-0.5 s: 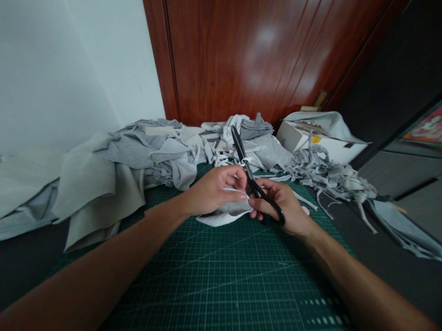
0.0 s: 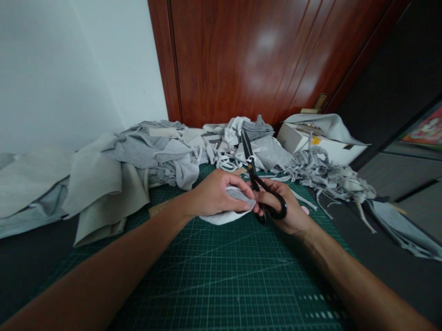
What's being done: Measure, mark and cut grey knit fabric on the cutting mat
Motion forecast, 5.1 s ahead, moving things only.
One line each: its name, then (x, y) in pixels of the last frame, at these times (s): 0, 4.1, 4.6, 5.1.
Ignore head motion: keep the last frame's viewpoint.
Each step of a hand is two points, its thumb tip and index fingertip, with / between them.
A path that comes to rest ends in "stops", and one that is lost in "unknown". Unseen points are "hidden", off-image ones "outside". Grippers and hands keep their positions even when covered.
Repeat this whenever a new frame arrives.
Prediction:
black tailor's scissors: (255, 181) hidden hidden (306, 228)
small grey knit fabric piece with curled white edges: (233, 204) (247, 203) (248, 204) (252, 213)
left hand: (252, 209)/(253, 201) (263, 222)/(268, 201) (261, 223)/(269, 200) (266, 188)/(264, 187)

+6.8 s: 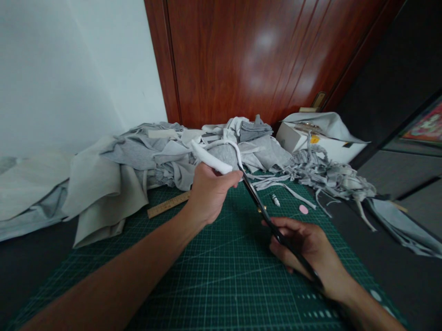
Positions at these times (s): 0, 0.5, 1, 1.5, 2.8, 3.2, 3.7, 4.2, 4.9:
black tailor's scissors: (269, 222) (270, 220) (268, 216) (267, 213) (269, 216) (269, 217) (268, 217) stops
small grey knit fabric piece with curled white edges: (220, 156) (223, 160) (226, 162) (225, 162) (227, 165) (227, 165) (227, 165) (224, 167) (220, 162)
left hand: (247, 174)/(234, 177) (253, 175)/(245, 166) (256, 177)/(249, 165) (255, 178)/(247, 151) (256, 184)/(252, 158) (257, 185)/(250, 157) (257, 185)/(250, 155) (242, 159)/(237, 152) (248, 174)/(237, 143)

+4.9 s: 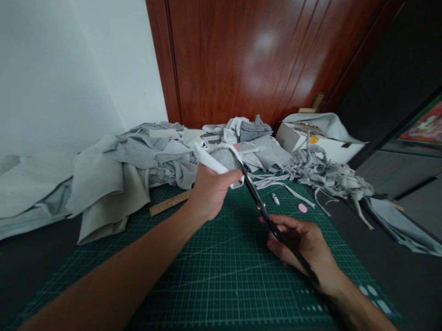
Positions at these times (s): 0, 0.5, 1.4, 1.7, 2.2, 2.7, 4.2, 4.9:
black tailor's scissors: (267, 217) (268, 215) (269, 213) (266, 211) (250, 186) (253, 196) stops
small grey knit fabric piece with curled white edges: (221, 161) (227, 163) (229, 164) (230, 163) (215, 154) (217, 157) (219, 157) (215, 156)
left hand: (249, 172)/(238, 143) (256, 178)/(247, 150) (261, 178)/(248, 146) (262, 179)/(251, 150) (245, 163)/(233, 142) (244, 170)/(233, 141) (250, 171)/(237, 144) (240, 158)/(231, 142)
right hand: (263, 244)/(258, 224) (263, 243)/(259, 222) (271, 242)/(260, 220) (264, 244)/(258, 222) (252, 214)/(244, 199) (253, 221)/(244, 203) (252, 218)/(247, 208) (251, 218)/(247, 208)

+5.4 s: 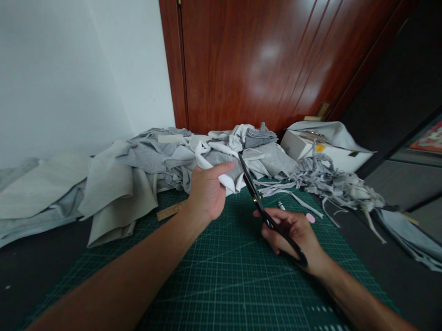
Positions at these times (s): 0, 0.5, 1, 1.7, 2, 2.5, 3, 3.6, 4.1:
small grey knit fabric piece with curled white edges: (220, 163) (216, 164) (216, 163) (216, 160) (215, 159) (214, 158) (211, 155) (214, 156) (223, 164)
left hand: (241, 163)/(225, 147) (239, 166)/(226, 146) (235, 159)/(228, 142) (240, 160)/(230, 142) (236, 155)/(227, 151) (236, 154)/(222, 141) (236, 155)/(218, 143) (236, 152)/(223, 152) (246, 170)/(235, 165)
right hand: (258, 231)/(251, 218) (255, 237)/(248, 223) (255, 240)/(248, 223) (257, 238)/(248, 222) (257, 236)/(250, 223) (257, 238)/(250, 221) (256, 239)/(249, 224) (259, 236)/(252, 222) (260, 234)/(254, 220)

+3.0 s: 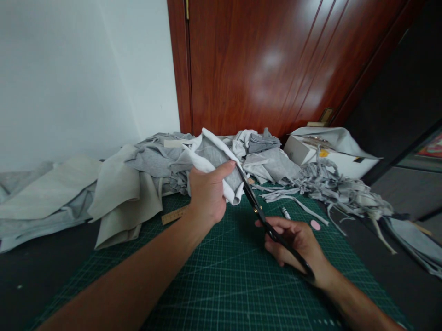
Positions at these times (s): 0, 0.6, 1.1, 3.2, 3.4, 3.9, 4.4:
small grey knit fabric piece with curled white edges: (217, 161) (220, 162) (228, 169) stops
left hand: (241, 162)/(224, 149) (241, 159)/(228, 158) (251, 175)/(240, 171) (249, 180)/(244, 169) (250, 180)/(245, 171) (251, 180)/(245, 170) (250, 181)/(242, 173)
right hand: (261, 245)/(253, 230) (263, 242)/(256, 228) (265, 240)/(258, 225) stops

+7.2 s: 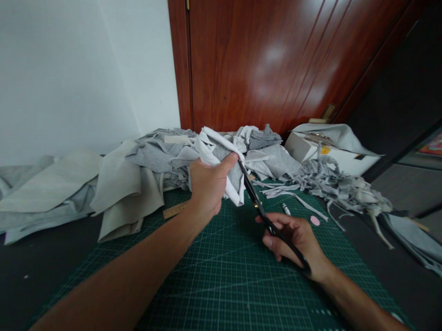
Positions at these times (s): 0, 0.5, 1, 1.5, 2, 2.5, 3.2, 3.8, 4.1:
black tailor's scissors: (262, 214) (264, 214) (265, 213) (268, 210) stops
small grey knit fabric piece with curled white edges: (221, 158) (225, 163) (229, 166) (236, 165) stops
left hand: (243, 154)/(231, 153) (241, 155)/(234, 153) (246, 159)/(240, 158) (254, 173)/(246, 174) (255, 174)/(248, 171) (253, 174)/(246, 175) (254, 175)/(243, 176) (252, 175)/(245, 173) (252, 175)/(245, 168)
right hand: (258, 244)/(255, 224) (263, 244)/(258, 224) (263, 244)/(258, 222) (267, 238)/(262, 219) (271, 234)/(262, 219) (269, 232)/(263, 218) (263, 239)/(261, 217) (263, 229)/(260, 218) (263, 230)/(260, 218)

